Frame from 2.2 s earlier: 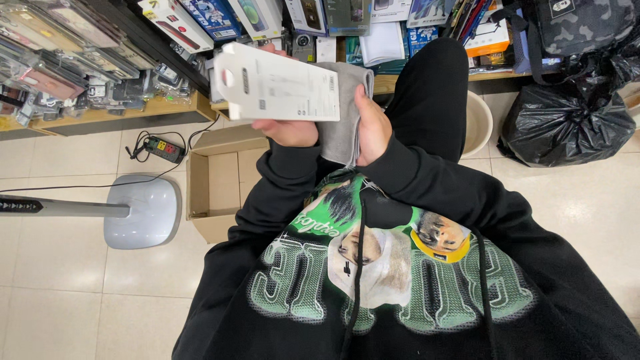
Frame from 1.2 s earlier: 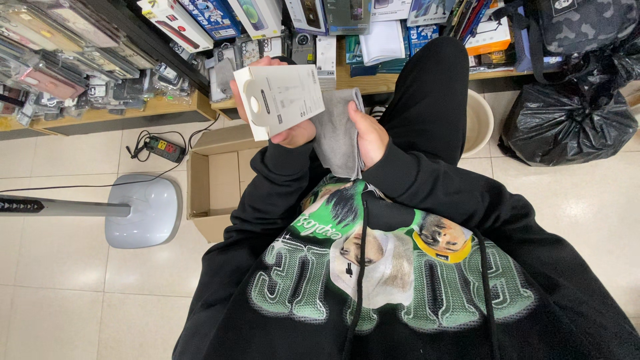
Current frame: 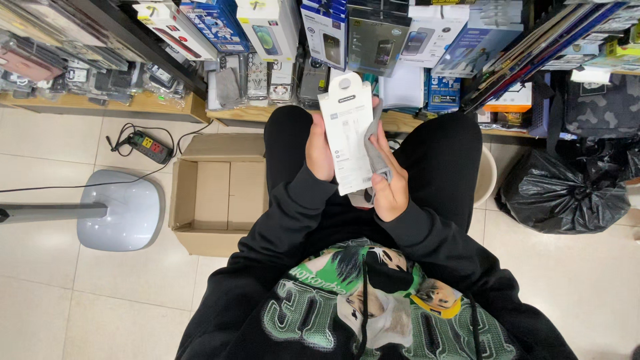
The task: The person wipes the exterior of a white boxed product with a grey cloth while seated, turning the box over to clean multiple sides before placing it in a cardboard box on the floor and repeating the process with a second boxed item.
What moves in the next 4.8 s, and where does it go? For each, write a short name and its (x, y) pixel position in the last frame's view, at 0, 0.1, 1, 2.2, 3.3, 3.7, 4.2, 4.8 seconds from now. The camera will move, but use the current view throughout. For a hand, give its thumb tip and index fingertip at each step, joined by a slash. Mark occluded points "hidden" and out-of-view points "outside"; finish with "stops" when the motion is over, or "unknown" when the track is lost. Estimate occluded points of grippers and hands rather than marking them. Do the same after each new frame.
white retail box with hang tab: (349, 136) (353, 130) (343, 104) (359, 143) (335, 122) (360, 104) (367, 129) (372, 130)
grey cloth: (376, 145) (379, 143) (356, 132) (409, 130) (385, 121) (397, 146) (399, 136) (415, 94)
left hand: (317, 110)/(360, 90) (324, 104)/(363, 83) (341, 104)/(328, 80) (341, 143)/(378, 107) (370, 127)/(356, 113) (387, 128)/(343, 89) (359, 119)/(368, 114) (355, 117)/(383, 113)
right hand: (376, 174)/(373, 138) (378, 167)/(376, 135) (355, 162)/(352, 128) (438, 121)/(420, 112) (389, 163)/(377, 124) (421, 137)/(407, 132) (408, 138)/(397, 148) (434, 114)/(428, 87)

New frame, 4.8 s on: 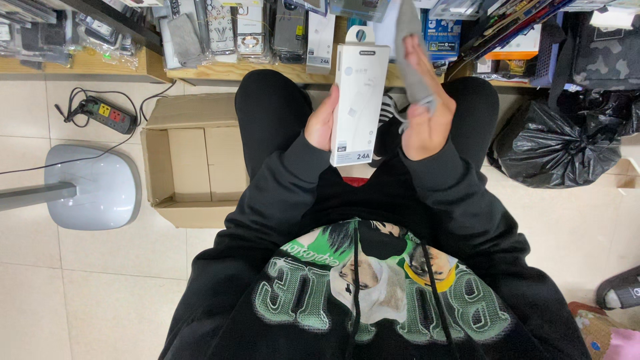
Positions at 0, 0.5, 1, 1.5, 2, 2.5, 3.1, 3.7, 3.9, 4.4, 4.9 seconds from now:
white retail box with hang tab: (358, 102) (333, 77) (348, 102) (368, 132) (367, 146) (371, 148) (374, 141) (374, 143) (380, 132) (364, 143) (349, 149)
grey cloth: (410, 62) (339, 129) (395, 99) (391, 99) (388, 108) (387, 109) (384, 93) (358, 92) (364, 86) (358, 87) (378, 107)
left hand: (337, 88)/(371, 79) (305, 72)/(359, 72) (337, 133)/(343, 75) (356, 154)/(376, 110) (358, 170)/(378, 126) (363, 175)/(381, 131) (367, 182)/(380, 119) (379, 163)/(358, 113) (389, 163)/(362, 105) (378, 132)/(356, 104) (373, 164)/(361, 116)
right hand: (433, 91)/(426, 49) (331, 184)/(314, 149) (428, 90)/(416, 79) (408, 87)/(417, 62) (387, 150)/(390, 132) (396, 148)/(402, 145) (399, 150)/(411, 153) (389, 170)/(403, 148) (411, 145)/(412, 136) (405, 155)/(384, 149) (432, 138)/(419, 96)

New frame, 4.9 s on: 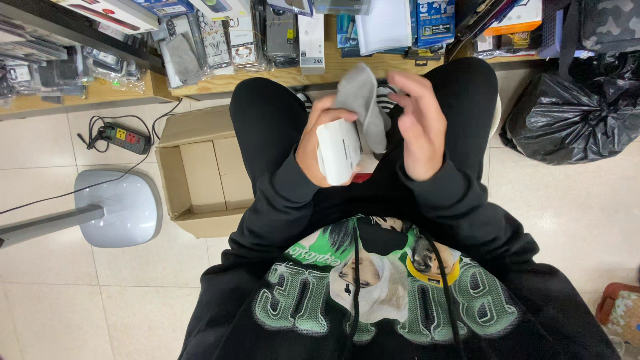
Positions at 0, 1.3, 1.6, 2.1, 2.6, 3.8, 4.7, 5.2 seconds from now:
white retail box with hang tab: (338, 151) (316, 130) (326, 149) (325, 153) (323, 158) (321, 151) (326, 147) (329, 144)
grey cloth: (362, 105) (385, 131) (378, 131) (364, 137) (352, 131) (436, 111) (341, 148) (350, 126)
left hand: (363, 163)/(346, 116) (310, 149)/(314, 94) (327, 150)/(297, 115) (332, 154)/(327, 137) (333, 159)/(337, 150) (323, 142)/(319, 123) (333, 138)/(337, 123) (341, 147)/(344, 132)
right hand: (415, 131)/(400, 90) (404, 126)/(399, 119) (399, 144)/(394, 135) (380, 154)/(372, 143) (336, 166)/(335, 148) (498, 100)/(461, 66) (342, 187)/(336, 145) (350, 142)/(349, 113)

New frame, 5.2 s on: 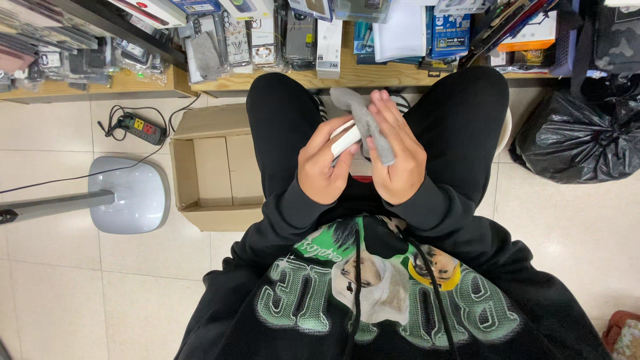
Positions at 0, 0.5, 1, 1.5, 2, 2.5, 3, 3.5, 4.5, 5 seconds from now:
white retail box with hang tab: (345, 139) (339, 142) (338, 152) (358, 138) (373, 154) (369, 146) (361, 153) (358, 143) (307, 89) (295, 90)
grey cloth: (366, 122) (370, 119) (376, 152) (372, 172) (392, 111) (395, 114) (386, 121) (401, 129) (320, 147) (376, 126)
left hand: (355, 142)/(360, 128) (347, 144)/(357, 129) (340, 141)/(325, 112) (368, 137)/(353, 122) (381, 156)/(364, 146) (364, 156)/(358, 142) (358, 160)/(351, 146) (359, 148)/(334, 139) (278, 87)/(315, 59) (277, 64)/(260, 49)
right hand: (365, 138)/(366, 110) (350, 151)/(347, 127) (370, 133)/(364, 126) (382, 125)/(370, 128) (429, 101)/(419, 106) (426, 106)/(417, 107) (419, 113)/(408, 112) (403, 125)/(391, 123) (326, 189)/(305, 163) (401, 109)/(390, 100)

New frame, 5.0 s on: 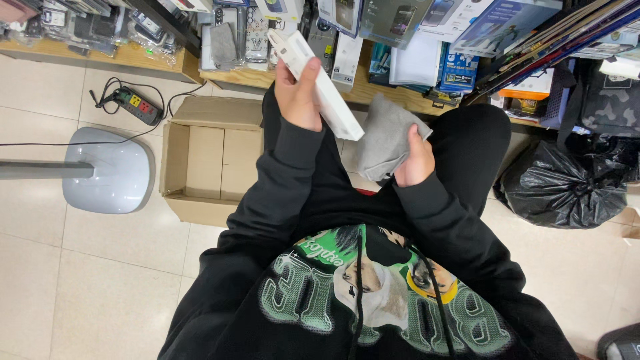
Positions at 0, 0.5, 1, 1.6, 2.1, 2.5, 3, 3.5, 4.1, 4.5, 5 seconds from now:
white retail box with hang tab: (320, 88) (335, 86) (204, 154) (279, 190) (278, 162) (251, 155) (272, 155) (270, 156) (270, 156) (270, 155) (249, 162)
grey cloth: (388, 138) (382, 139) (424, 99) (411, 99) (405, 103) (412, 101) stops
open cardboard box: (213, 160) (213, 160) (213, 160) (225, 166) (221, 172) (222, 162) stops
left hand: (311, 60)/(293, 43) (343, 71)/(300, 53) (190, 151)/(205, 128) (279, 186)/(265, 186) (275, 160)/(275, 166) (243, 152)/(244, 155) (274, 158)/(266, 159) (271, 163)/(266, 162) (277, 163)/(265, 161) (277, 159)/(264, 166) (259, 159)/(258, 161)
right hand: (415, 126)/(404, 116) (404, 137)/(391, 117) (459, 86)/(442, 69) (438, 77)/(424, 67) (432, 81)/(420, 72) (441, 79)/(431, 70) (436, 73)/(432, 67) (438, 75)/(435, 69) (439, 79)/(434, 73) (436, 77)/(432, 70) (437, 77)/(428, 72)

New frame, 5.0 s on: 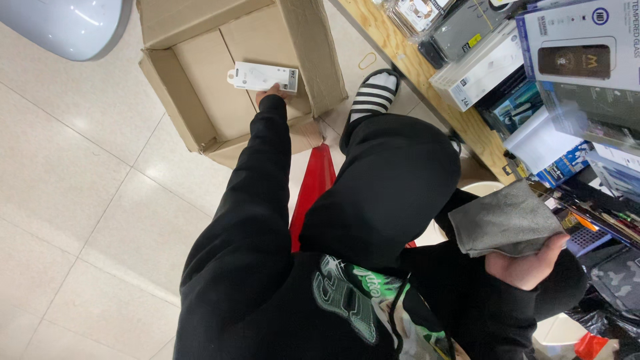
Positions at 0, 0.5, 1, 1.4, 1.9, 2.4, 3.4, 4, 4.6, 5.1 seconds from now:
white retail box with hang tab: (265, 78) (283, 105) (273, 111) (237, 116) (252, 97) (267, 78) (280, 54) (262, 65) (328, 138) (328, 138)
grey cloth: (504, 220) (504, 215) (503, 216) (500, 215) (497, 214) (500, 216) (502, 215) (522, 217) (522, 234) (550, 240)
open cardboard box: (238, 76) (238, 76) (238, 71) (225, 72) (231, 88) (237, 72) (243, 66) (229, 69) stops
left hand: (279, 82)/(275, 83) (299, 101)/(300, 109) (315, 118)/(302, 98) (265, 143)/(267, 134) (268, 115)/(257, 105) (286, 102)/(259, 83) (316, 94)/(307, 71) (293, 100)/(280, 75) (533, 243)/(545, 221) (594, 251)/(584, 235)
right hand: (564, 237)/(554, 204) (561, 233)/(543, 198) (562, 233)/(554, 197) (558, 232)/(552, 197) (553, 227)/(544, 192) (558, 230)/(551, 195) (563, 233)/(553, 199) (585, 250)/(572, 210) (523, 248)/(550, 208) (556, 243)/(562, 227)

